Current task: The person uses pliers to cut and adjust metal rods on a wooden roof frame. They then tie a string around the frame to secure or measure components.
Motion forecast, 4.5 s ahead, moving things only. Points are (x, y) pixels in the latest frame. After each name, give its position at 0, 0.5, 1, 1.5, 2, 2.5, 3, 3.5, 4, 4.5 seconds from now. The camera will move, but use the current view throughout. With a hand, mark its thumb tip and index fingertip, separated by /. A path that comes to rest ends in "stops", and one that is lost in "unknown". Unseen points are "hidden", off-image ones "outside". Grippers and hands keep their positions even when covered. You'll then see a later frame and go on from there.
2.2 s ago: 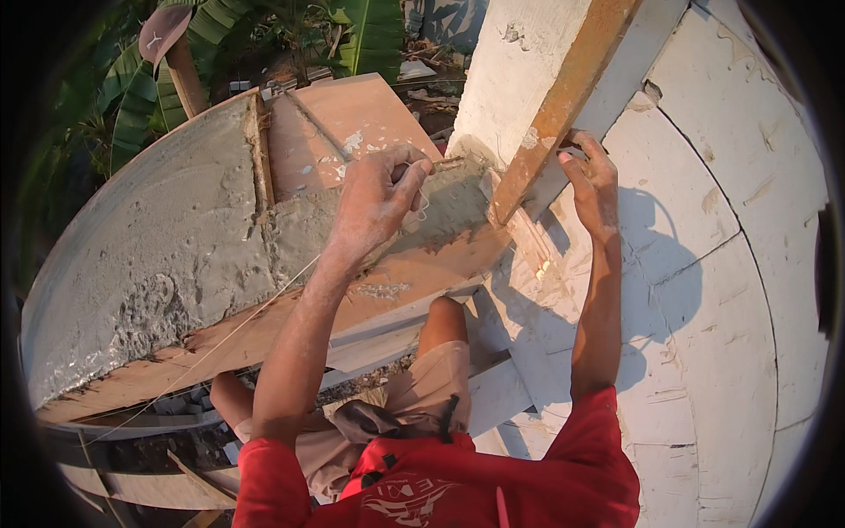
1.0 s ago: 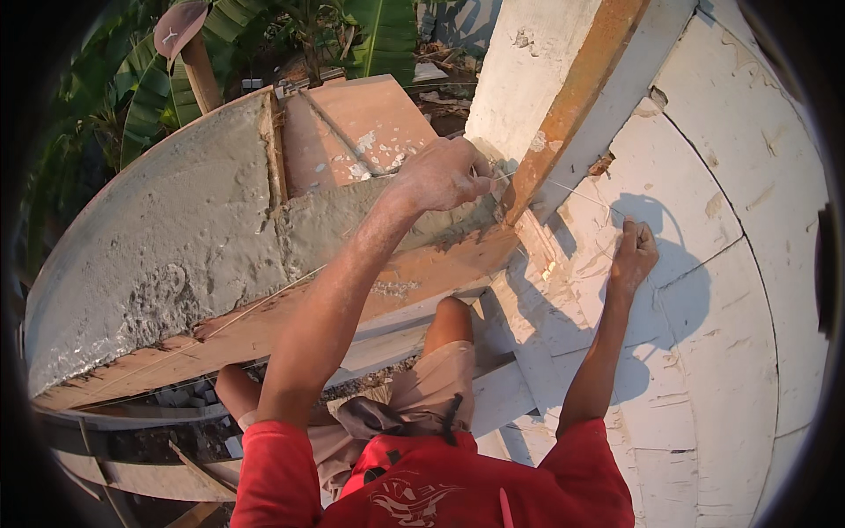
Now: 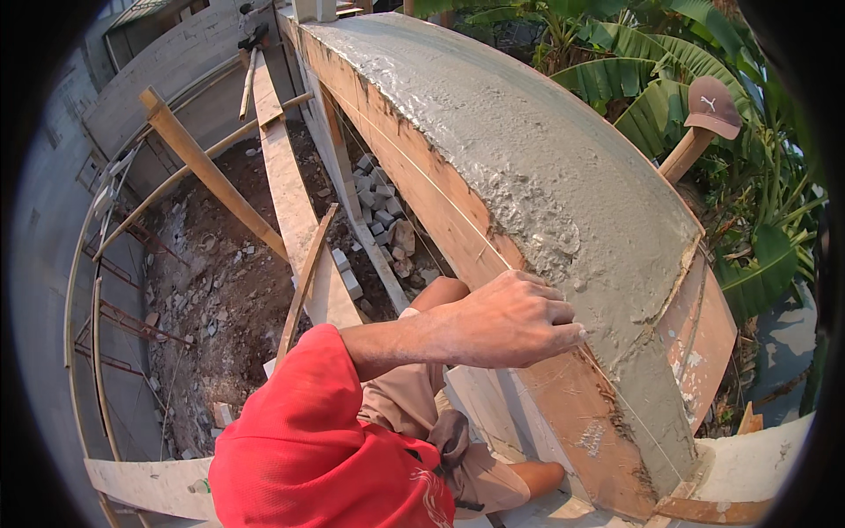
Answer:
thin white string: (502, 259) (471, 287) (384, 237) (581, 262) (591, 295) outside (585, 527) (586, 526) (583, 526) outside
left hand: (557, 347)/(550, 334) (460, 279)/(459, 272) (381, 198)/(374, 202) (588, 365)/(590, 347) outside outside outside outside outside outside

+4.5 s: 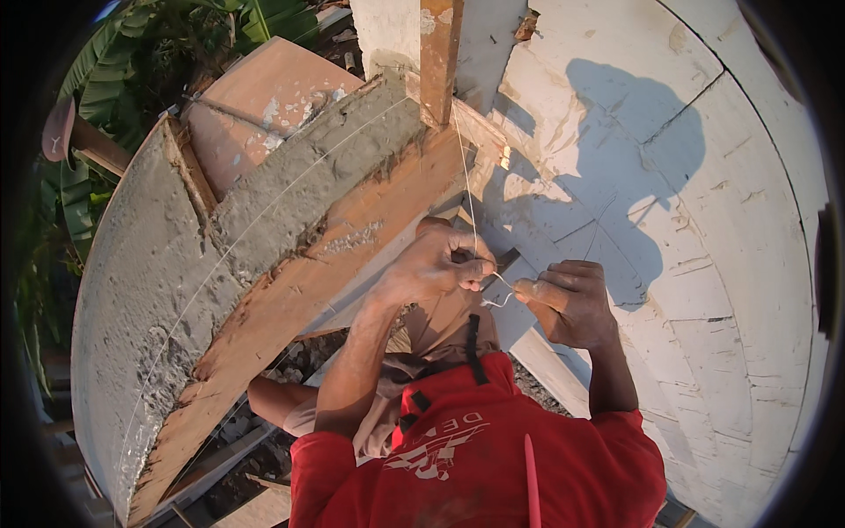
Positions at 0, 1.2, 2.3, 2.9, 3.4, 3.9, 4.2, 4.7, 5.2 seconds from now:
thin white string: (474, 238) (473, 233) (487, 230) (493, 221) (502, 187) (182, 288) (181, 290) (180, 282) (224, 253)
left hand: (491, 269)/(490, 272) (492, 266)/(494, 271) (506, 278)/(505, 271) (509, 281)/(506, 271) (513, 283)/(517, 273) (508, 214)/(500, 206) (570, 195)/(555, 184) (574, 189)/(561, 177) (570, 209)/(560, 176)
right hand: (528, 285)/(522, 281) (528, 274)/(524, 266) (531, 274)/(528, 267) (537, 284)/(534, 285) (562, 302)/(562, 303) (564, 173)/(567, 164) (498, 122)/(504, 112) (447, 103)/(451, 91) (478, 96)/(483, 84)

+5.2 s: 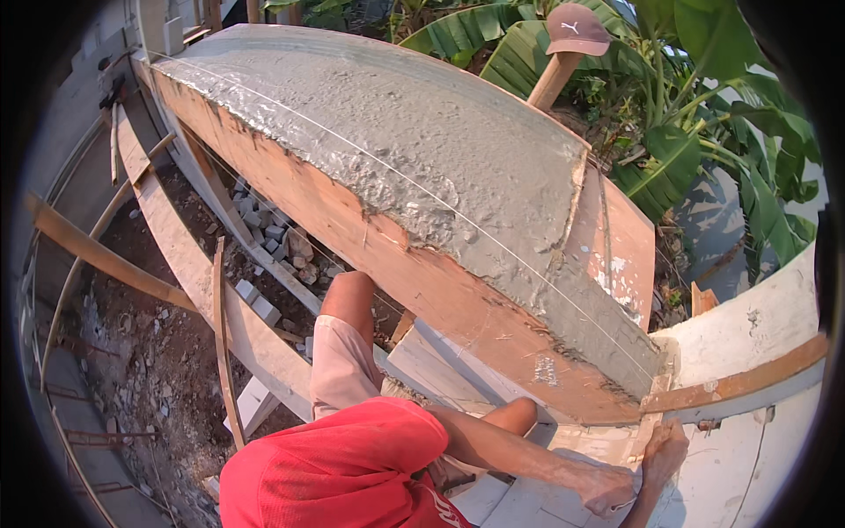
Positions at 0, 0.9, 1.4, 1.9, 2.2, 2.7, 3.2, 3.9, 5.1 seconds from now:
thin white string: (488, 235) (681, 307) (704, 313) (703, 330) (688, 346) (672, 367) (733, 442) (731, 442) (577, 115)
left hand: (596, 507)/(615, 490) (717, 409)/(726, 373) (727, 414)/(743, 378) (723, 414)/(750, 374) (723, 415)/(750, 378) (720, 418)/(750, 384) (721, 417)/(753, 376) (720, 414)/(751, 380) (749, 369)/(746, 363)
right hand: (656, 416)/(663, 415) (742, 410)/(738, 418) (757, 415)/(751, 426) (754, 429)/(747, 441) (759, 436)/(754, 445) (757, 438)/(754, 446) (754, 441)/(751, 447) (752, 446)/(750, 450) (750, 410)/(755, 409)

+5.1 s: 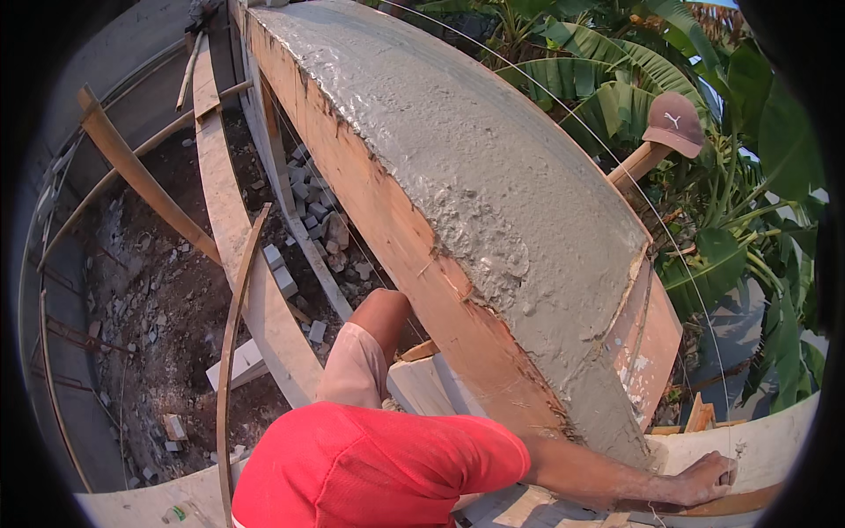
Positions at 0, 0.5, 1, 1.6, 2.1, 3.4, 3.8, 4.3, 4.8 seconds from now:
thin white string: (654, 211) (644, 193) (645, 197) (644, 192) (715, 394) (745, 473) (746, 471) (744, 474) (717, 438)
left hand: (719, 492)/(719, 486) (717, 481)/(717, 472) (720, 481)/(720, 471) (726, 477)/(727, 465) (716, 507)/(718, 490) (703, 527)/(724, 500) (704, 527)/(722, 502) (705, 524)/(725, 499) (699, 513)/(714, 487)
right hand: outside (704, 525)/(701, 527) outside outside outside unknown

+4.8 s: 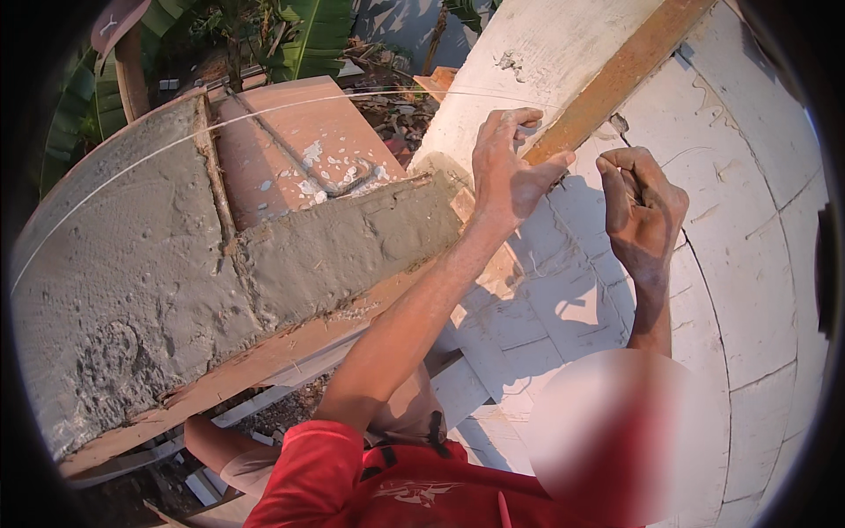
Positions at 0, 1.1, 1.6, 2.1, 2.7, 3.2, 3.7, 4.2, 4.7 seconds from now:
thin white string: (462, 94) (501, 96) (511, 99) stops
left hand: (564, 152)/(539, 118) (568, 148)/(558, 147) (586, 150)/(583, 161) (586, 152)/(591, 159) (580, 143)/(580, 132) (576, 140)/(568, 130) (546, 136)/(538, 134) (575, 140)/(578, 118) (578, 133)/(583, 128)
right hand: (609, 167)/(610, 166) (584, 153)/(588, 140) (603, 164)/(599, 159) (603, 168)/(596, 159) (587, 148)/(588, 129) (587, 139)/(585, 127) stops

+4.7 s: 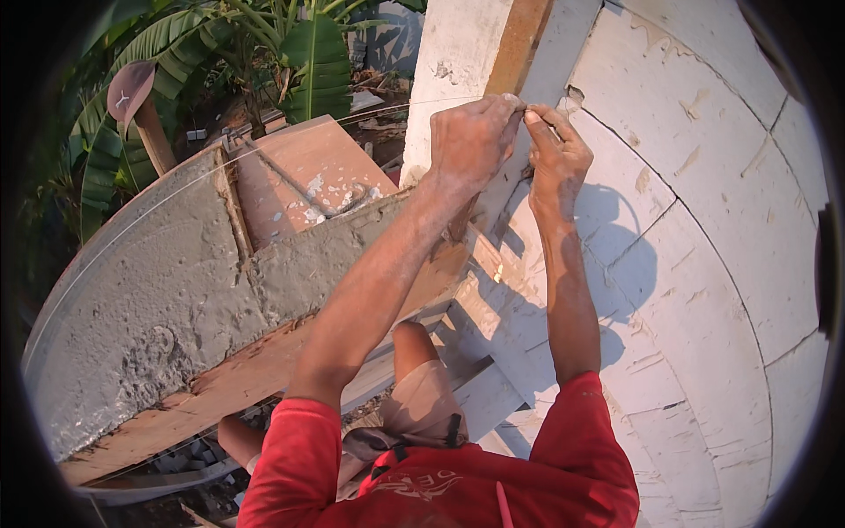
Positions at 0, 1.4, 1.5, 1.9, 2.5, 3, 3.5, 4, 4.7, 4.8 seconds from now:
thin white string: (449, 99) (449, 98) (448, 99) (447, 98) (443, 98) (442, 99) (443, 99) (446, 98) (426, 101) (423, 102)
right hand: (528, 114)/(532, 108) (535, 132)/(532, 130) (532, 127)/(530, 124) (526, 122)/(523, 89) (539, 127)/(547, 114) (543, 132)/(535, 127) (540, 135)/(536, 117) (540, 127)/(536, 122) (554, 133)/(535, 118) (556, 135)/(536, 122)

